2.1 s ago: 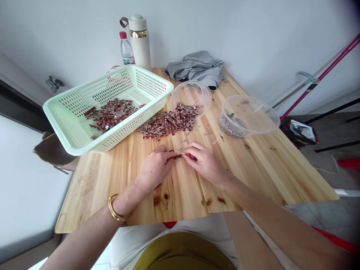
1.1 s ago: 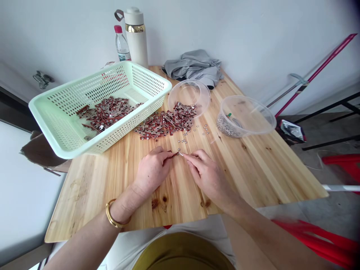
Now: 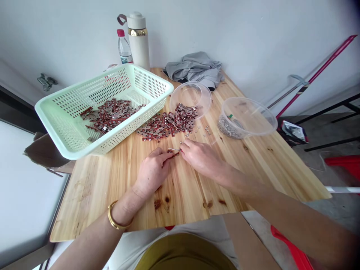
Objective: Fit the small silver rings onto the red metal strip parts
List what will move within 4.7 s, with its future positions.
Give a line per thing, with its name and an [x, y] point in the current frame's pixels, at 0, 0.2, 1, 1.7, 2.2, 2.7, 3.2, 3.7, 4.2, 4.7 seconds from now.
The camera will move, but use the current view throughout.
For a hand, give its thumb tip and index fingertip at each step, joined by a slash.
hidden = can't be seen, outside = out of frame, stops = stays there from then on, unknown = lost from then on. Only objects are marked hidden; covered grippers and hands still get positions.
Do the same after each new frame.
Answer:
small red-handled screwdriver: [179, 150] [178, 148] [181, 154] [185, 159] [183, 154] [182, 149] [176, 152] [171, 154] [180, 151] [176, 152]
red metal strip part: [174, 154] [174, 155] [169, 155] [169, 154] [172, 152] [168, 153] [167, 153] [166, 154] [170, 151] [171, 151]
left hand: [168, 159]/[175, 154] [168, 159]/[174, 155] [168, 157]/[173, 155] [166, 155]/[171, 154] [167, 155]/[171, 154] [166, 155]/[171, 153] [166, 155]/[170, 154] [164, 155]/[169, 155] stops
right hand: [184, 149]/[185, 152] [185, 147]/[186, 151] [179, 153]/[175, 155] [182, 160]/[172, 152] [184, 142]/[184, 145] [176, 148]/[177, 152] [173, 151]/[172, 155] [172, 153]/[170, 156] [182, 156]/[172, 147] [184, 159]/[174, 151]

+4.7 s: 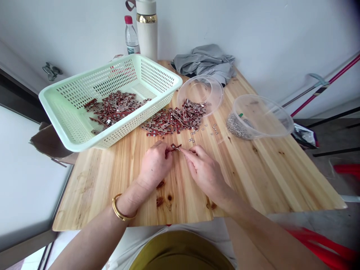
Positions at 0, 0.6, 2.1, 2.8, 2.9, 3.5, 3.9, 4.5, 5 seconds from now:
small red-handled screwdriver: [181, 150] [180, 152] hidden hidden hidden [205, 145] [202, 140] [196, 141] [190, 145]
left hand: [167, 152]/[172, 153] [167, 151]/[171, 153] [167, 152]/[171, 152] [167, 151]/[171, 152] [167, 152]/[172, 153] [149, 127]/[151, 121] [170, 147]/[173, 149] [176, 148]/[179, 149] [174, 147]/[180, 148]
right hand: [189, 158]/[179, 149] [188, 159]/[177, 151] [184, 158]/[175, 151] [182, 160]/[173, 154] [183, 159]/[173, 153] [201, 142]/[196, 140] [197, 141]/[196, 142] [190, 142]/[192, 147] [186, 145]/[186, 150]

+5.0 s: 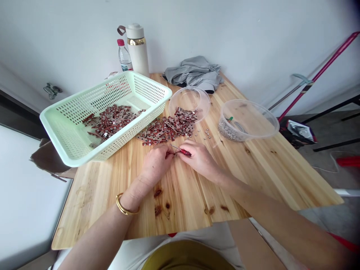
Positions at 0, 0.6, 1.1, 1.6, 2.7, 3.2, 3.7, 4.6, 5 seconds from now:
small red-handled screwdriver: [184, 152] [180, 163] [180, 156] [181, 157] [196, 146] [195, 146] [181, 144] [182, 144] [212, 136]
red metal strip part: [161, 157] [161, 157] [161, 157] [161, 157] [161, 157] [159, 155] [168, 157] stops
left hand: [170, 155]/[175, 156] [169, 154]/[172, 156] [170, 154]/[172, 156] [169, 154]/[171, 156] [130, 127]/[129, 120] [157, 156]/[159, 155] [166, 158]/[168, 159] stops
right hand: [180, 152]/[181, 157] [182, 162]/[172, 157] [184, 160]/[176, 155] [186, 160]/[177, 156] [194, 145]/[186, 143] [189, 146]/[186, 143] [189, 144]/[183, 145] [192, 143]/[189, 145] [204, 136]/[201, 138]

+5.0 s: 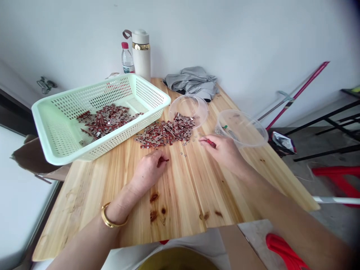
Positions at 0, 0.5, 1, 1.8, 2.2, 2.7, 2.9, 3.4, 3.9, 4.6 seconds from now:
small red-handled screwdriver: [209, 143] [201, 149] [195, 153] [172, 158] [172, 158] [178, 161] [175, 160] [169, 160] [171, 161] [192, 157]
left hand: [162, 161]/[166, 161] [162, 162]/[166, 161] [163, 161]/[167, 161] [161, 159]/[168, 158] [160, 158]/[166, 158] [160, 159]/[164, 159] [160, 159]/[164, 159] [159, 159]/[163, 159] [159, 158]/[164, 159] [137, 133]/[140, 131]
right hand: [201, 142]/[198, 144] [201, 147]/[195, 148] [188, 154]/[187, 156] [168, 158]/[167, 161] [168, 157]/[167, 161] [172, 161]/[165, 155] [178, 161]/[172, 158] [175, 164]/[171, 167] [176, 163]/[171, 165] [190, 158]/[185, 155]

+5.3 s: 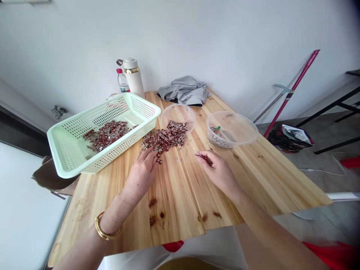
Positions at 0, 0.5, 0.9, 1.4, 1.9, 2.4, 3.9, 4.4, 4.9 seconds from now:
small red-handled screwdriver: [204, 157] [179, 159] [190, 151] [187, 149] [193, 149] [181, 159] [175, 157] [174, 163] [175, 162]
red metal strip part: [159, 161] [159, 161] [161, 163] [166, 164] [168, 163] [170, 162] [164, 160] [161, 161] [163, 164]
left hand: [154, 160]/[158, 153] [152, 161]/[155, 160] [157, 162]/[158, 163] [160, 164]/[165, 162] [164, 162]/[165, 165] [171, 161]/[169, 163] [169, 161]/[165, 164] [166, 161]/[163, 164] [165, 165]/[164, 166]
right hand: [198, 158]/[196, 157] [183, 158]/[182, 161] [187, 151]/[186, 153] [189, 152]/[186, 153] [189, 150]/[186, 150] [174, 159]/[174, 163] [168, 157]/[167, 160] [168, 161]/[163, 162] [171, 163]/[167, 160]

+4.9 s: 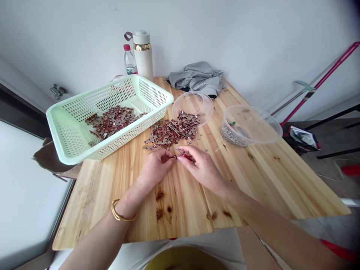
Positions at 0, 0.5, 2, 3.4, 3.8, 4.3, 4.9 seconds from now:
small red-handled screwdriver: [187, 156] [183, 161] [183, 162] [173, 158] [210, 147] [195, 153] [201, 158]
red metal strip part: [173, 157] [171, 157] [167, 154] [167, 154] hidden hidden hidden
left hand: [175, 159]/[174, 159] [170, 158]/[171, 160] [165, 155]/[169, 155] [162, 154]/[166, 154] [120, 122]/[122, 118] [170, 161]/[171, 160] [171, 163]/[174, 165]
right hand: [182, 157]/[179, 153] [186, 162]/[179, 161] [186, 163]/[178, 162] [177, 160]/[171, 160] [206, 147]/[203, 146] [191, 153]/[191, 156] [195, 157]/[194, 159]

